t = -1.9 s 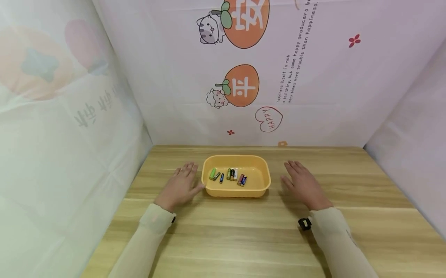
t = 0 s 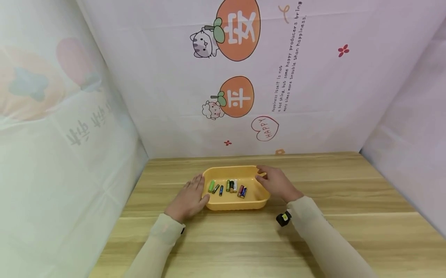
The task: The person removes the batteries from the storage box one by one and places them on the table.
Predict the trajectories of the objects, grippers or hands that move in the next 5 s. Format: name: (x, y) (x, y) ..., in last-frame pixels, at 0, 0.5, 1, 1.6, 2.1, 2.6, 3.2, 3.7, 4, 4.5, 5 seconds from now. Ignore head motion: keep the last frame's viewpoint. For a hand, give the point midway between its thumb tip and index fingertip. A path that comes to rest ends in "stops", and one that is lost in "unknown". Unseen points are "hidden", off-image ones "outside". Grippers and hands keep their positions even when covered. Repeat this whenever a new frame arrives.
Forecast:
blue battery: (244, 192) (244, 192) (244, 192) (244, 192) (244, 192) (240, 191) (241, 190) (242, 187) (241, 182) (241, 179) (244, 176)
right hand: (259, 172) (257, 174) (253, 177) (250, 184) (248, 188) (245, 188) (244, 188) (243, 182) (243, 178) (245, 175) (246, 173)

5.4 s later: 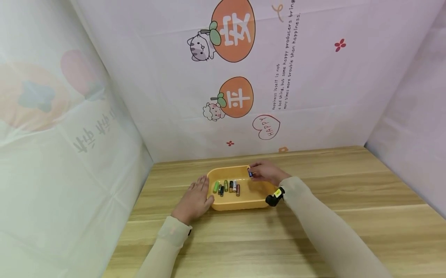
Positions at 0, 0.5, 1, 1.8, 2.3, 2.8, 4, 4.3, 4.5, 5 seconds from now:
blue battery: (250, 173) (256, 170) (263, 167) (271, 169) (276, 173) (281, 179) (288, 181) stops
right hand: (253, 168) (259, 166) (266, 164) (274, 165) (279, 170) (284, 174) (291, 177) stops

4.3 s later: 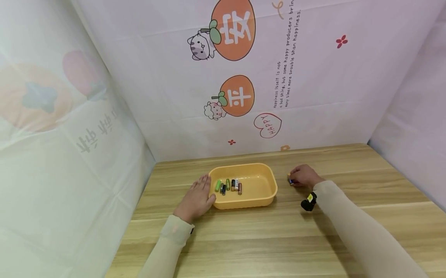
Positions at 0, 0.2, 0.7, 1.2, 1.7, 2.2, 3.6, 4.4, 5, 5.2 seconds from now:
right hand: (293, 177) (293, 177) (293, 178) (293, 178) (297, 177) (295, 175) (279, 162) (259, 167) (252, 168) (250, 172)

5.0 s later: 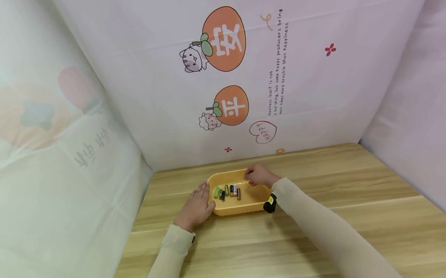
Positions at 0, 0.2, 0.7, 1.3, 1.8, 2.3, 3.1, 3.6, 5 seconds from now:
red battery: (238, 194) (238, 194) (238, 194) (238, 194) (239, 201) (243, 200) (244, 194) (242, 190) (250, 184)
right hand: (249, 176) (247, 181) (247, 188) (247, 194) (242, 199) (245, 200) (246, 191) (245, 188) (253, 182)

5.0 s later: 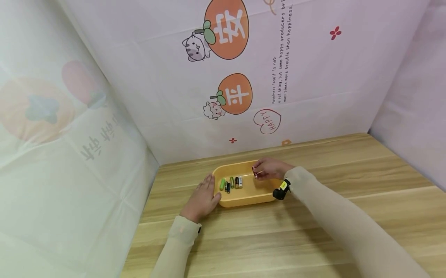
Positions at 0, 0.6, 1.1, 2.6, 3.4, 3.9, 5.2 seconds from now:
red battery: (254, 172) (260, 170) (267, 168) (287, 168) (299, 170) stops
right hand: (257, 170) (262, 167) (269, 165) (289, 166) (302, 167) stops

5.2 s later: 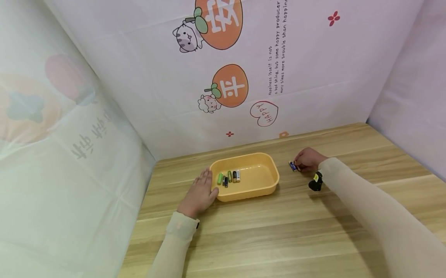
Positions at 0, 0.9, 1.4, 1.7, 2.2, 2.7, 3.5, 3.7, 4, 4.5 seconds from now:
right hand: (299, 163) (300, 163) (300, 162) (301, 159) (295, 155) (287, 155) (267, 157) (264, 157) (259, 159) (252, 164)

